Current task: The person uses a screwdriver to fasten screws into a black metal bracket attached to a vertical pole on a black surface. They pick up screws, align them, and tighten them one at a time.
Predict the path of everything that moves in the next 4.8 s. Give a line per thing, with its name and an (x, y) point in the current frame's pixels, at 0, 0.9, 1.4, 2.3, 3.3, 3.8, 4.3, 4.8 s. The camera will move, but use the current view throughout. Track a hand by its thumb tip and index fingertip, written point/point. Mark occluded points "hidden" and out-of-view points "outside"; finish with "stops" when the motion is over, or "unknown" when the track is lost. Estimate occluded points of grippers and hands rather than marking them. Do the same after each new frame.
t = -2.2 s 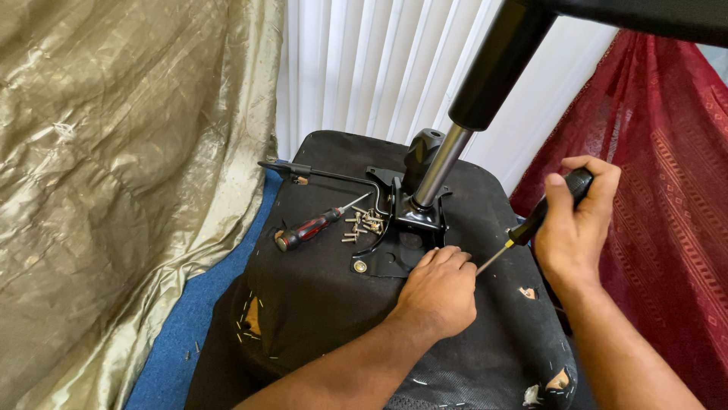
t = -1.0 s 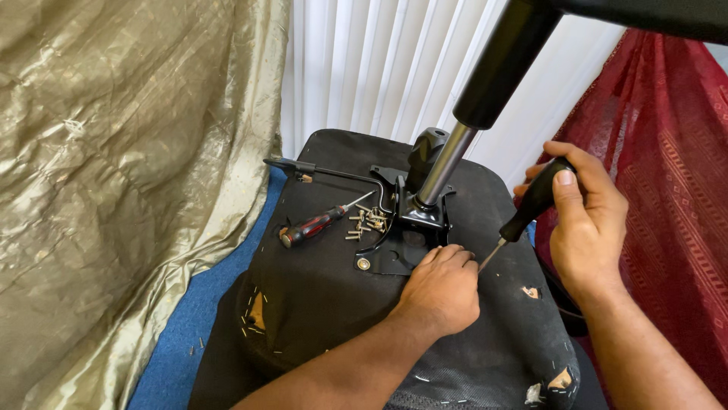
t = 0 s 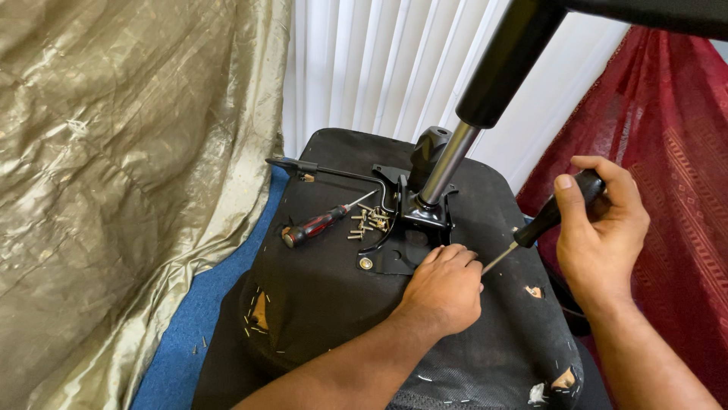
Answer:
black-handled screwdriver: (540, 223) (524, 212) (531, 221) (525, 215) (529, 223) (525, 219) (523, 218) (531, 222)
right hand: (564, 180)/(573, 163) (551, 174)/(541, 147) (543, 178)/(554, 162) (556, 177)/(546, 148) (538, 180)/(548, 161) (549, 188)/(549, 150) (534, 183)/(539, 156) (540, 191)/(552, 168)

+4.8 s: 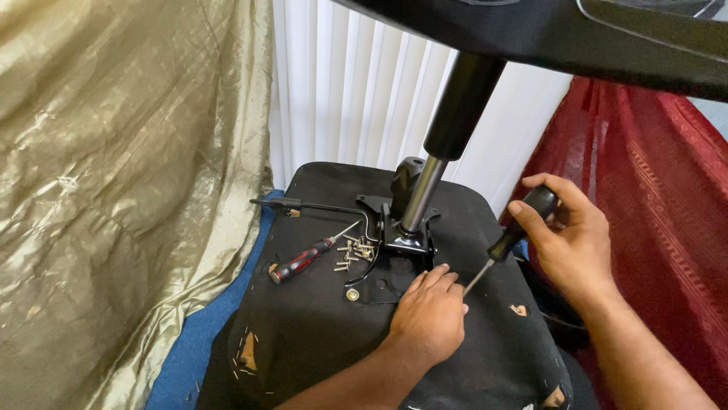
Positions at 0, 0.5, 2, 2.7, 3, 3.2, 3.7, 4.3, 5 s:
right hand: (514, 208)/(524, 185) (531, 205)/(524, 180) (507, 196)/(510, 177) (507, 191)/(508, 174) (526, 185)/(515, 180) (535, 187)/(517, 171) (519, 189)/(510, 173) (523, 184)/(512, 177) (526, 195)/(513, 170)

